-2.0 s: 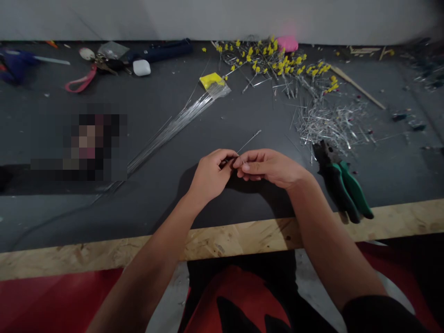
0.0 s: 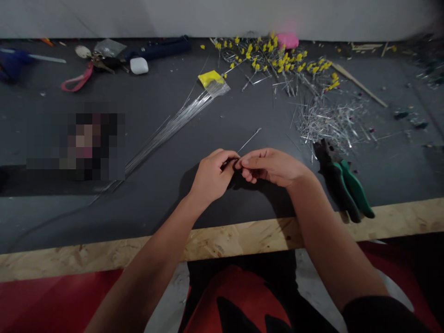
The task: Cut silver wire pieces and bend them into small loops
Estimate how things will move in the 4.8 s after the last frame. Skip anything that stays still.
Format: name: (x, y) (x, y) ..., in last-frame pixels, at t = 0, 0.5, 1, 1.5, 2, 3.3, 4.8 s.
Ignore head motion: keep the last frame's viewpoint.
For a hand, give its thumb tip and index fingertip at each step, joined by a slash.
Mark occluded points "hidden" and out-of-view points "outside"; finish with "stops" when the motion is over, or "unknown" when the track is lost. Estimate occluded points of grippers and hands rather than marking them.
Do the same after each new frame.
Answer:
silver wire loop: (237, 163) (236, 163) (235, 155) (235, 150) (234, 151) (233, 147) (233, 145)
left hand: (233, 163)/(241, 163) (233, 163)/(240, 162) (232, 154)/(231, 151) (230, 152)/(229, 146) (229, 153)/(229, 142) (226, 150)/(222, 143) (228, 150)/(223, 139)
right hand: (241, 163)/(239, 168) (240, 163)/(239, 168) (246, 152)/(240, 145) (246, 149)/(240, 147) (244, 150)/(238, 149) (240, 148)/(236, 147) (244, 140)/(239, 139)

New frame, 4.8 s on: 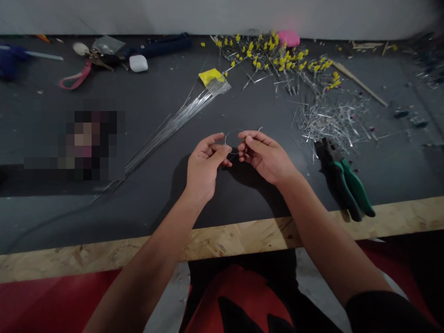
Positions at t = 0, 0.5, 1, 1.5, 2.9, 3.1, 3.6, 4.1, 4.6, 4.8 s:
silver wire loop: (235, 143) (246, 147) (248, 152) (246, 151) (244, 153) (241, 149) (240, 157) (238, 159) stops
left hand: (230, 149)/(225, 138) (242, 156)/(239, 144) (250, 162)/(243, 157) (245, 156)/(242, 150) (241, 154)/(240, 152) (238, 154)/(240, 151) (233, 159)/(244, 162) (232, 158)/(242, 164) (226, 157)/(239, 160) (227, 156)/(239, 159)
right hand: (247, 139)/(241, 137) (256, 132)/(248, 133) (261, 125)/(248, 151) (253, 131)/(245, 146) (249, 141)/(243, 144) (248, 141)/(247, 145) (241, 162)/(242, 168) (239, 163)/(240, 165) (238, 162)/(234, 163) (239, 163)/(236, 165)

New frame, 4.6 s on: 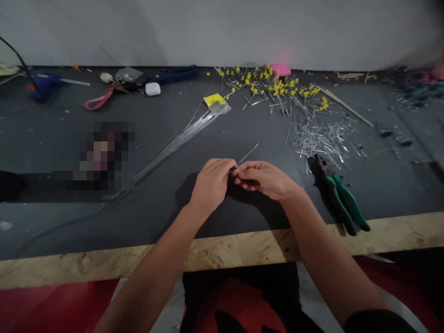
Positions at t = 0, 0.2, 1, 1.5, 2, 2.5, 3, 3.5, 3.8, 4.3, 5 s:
silver wire loop: (234, 171) (235, 171) (235, 171) (235, 171) (234, 170) (233, 164) (240, 161) (237, 168) (233, 170) stops
left hand: (226, 170)/(238, 173) (227, 170)/(238, 172) (227, 168)/(238, 169) (228, 168)/(237, 170) (228, 168)/(238, 170) (226, 162)/(227, 160) (235, 166)/(234, 165) (232, 167)/(234, 167) (228, 168)/(234, 170) (222, 172)/(234, 169) (225, 172)/(238, 172)
right hand: (236, 175)/(233, 176) (237, 176)/(234, 177) (238, 172)/(237, 177) (238, 175)/(236, 178) (238, 173)/(237, 176) (241, 163)/(238, 161) (249, 156)/(246, 150) (242, 163)/(240, 164) (237, 172)/(236, 177) (236, 181)/(231, 176) (238, 175)/(234, 177)

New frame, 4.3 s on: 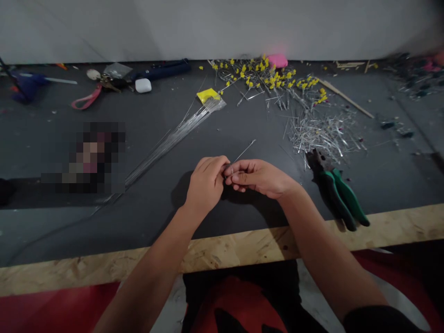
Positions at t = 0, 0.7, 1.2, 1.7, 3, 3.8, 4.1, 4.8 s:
silver wire loop: (229, 171) (230, 170) (231, 171) (231, 169) (226, 162) (234, 156) (235, 156) (241, 168)
left hand: (217, 171)/(229, 168) (220, 171)/(233, 171) (222, 170)/(234, 172) (224, 169)/(234, 173) (218, 159)/(220, 157) (229, 164)/(227, 162) (229, 164)/(228, 163) (235, 170)/(234, 168)
right hand: (231, 180)/(226, 175) (233, 174)/(229, 176) (234, 177)/(232, 176) (233, 176)/(235, 175) (235, 165)/(231, 161) (245, 149)/(239, 145) (245, 149)/(237, 149) (248, 161)/(250, 171)

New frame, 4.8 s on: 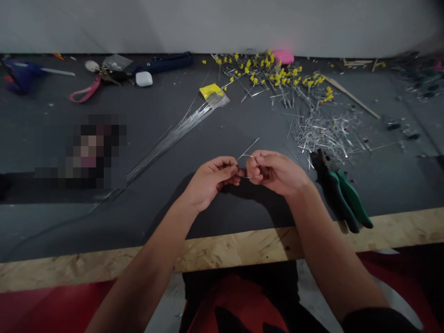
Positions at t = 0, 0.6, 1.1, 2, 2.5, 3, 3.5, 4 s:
silver wire loop: (245, 166) (245, 171) (244, 169) (241, 163) (238, 156) (238, 155) (240, 158) (240, 162)
left hand: (239, 169)/(237, 167) (240, 171)/(238, 170) (239, 170)/(238, 169) (237, 167)/(236, 166) (233, 162)/(230, 158) (230, 161)/(229, 151) (232, 161)/(231, 153) (241, 168)/(239, 161)
right hand: (252, 160)/(254, 170) (254, 168)/(253, 172) (249, 166)/(250, 167) (248, 162)/(250, 162) (248, 157)/(244, 150) (248, 157)/(246, 158) (249, 154)/(246, 155) (240, 152)/(236, 158)

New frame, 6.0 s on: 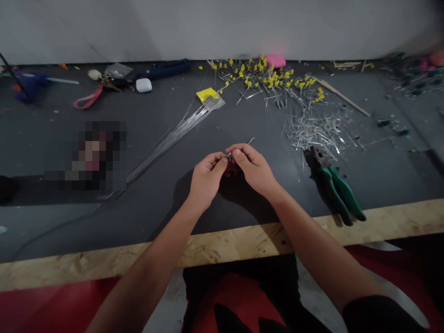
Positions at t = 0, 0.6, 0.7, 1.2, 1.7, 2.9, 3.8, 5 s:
silver wire loop: (229, 157) (231, 157) (238, 151) (300, 130) (300, 129) (298, 124) (279, 127) (240, 156)
short silver wire piece: hidden hidden hidden hidden (273, 126) (273, 126) (261, 146) (236, 156)
left hand: (229, 160)/(231, 162) (231, 159)/(231, 161) (229, 150)/(230, 152) (284, 137)/(291, 134) (256, 140)/(255, 130) (269, 118)/(274, 117) (262, 157)/(261, 151) (238, 159)/(237, 153)
right hand: (234, 151)/(228, 154) (233, 154)/(232, 158) (246, 142)/(244, 146) (323, 119)/(320, 122) (323, 119)/(321, 122) (315, 115)/(311, 119) (289, 121)/(284, 122) (246, 149)/(245, 149)

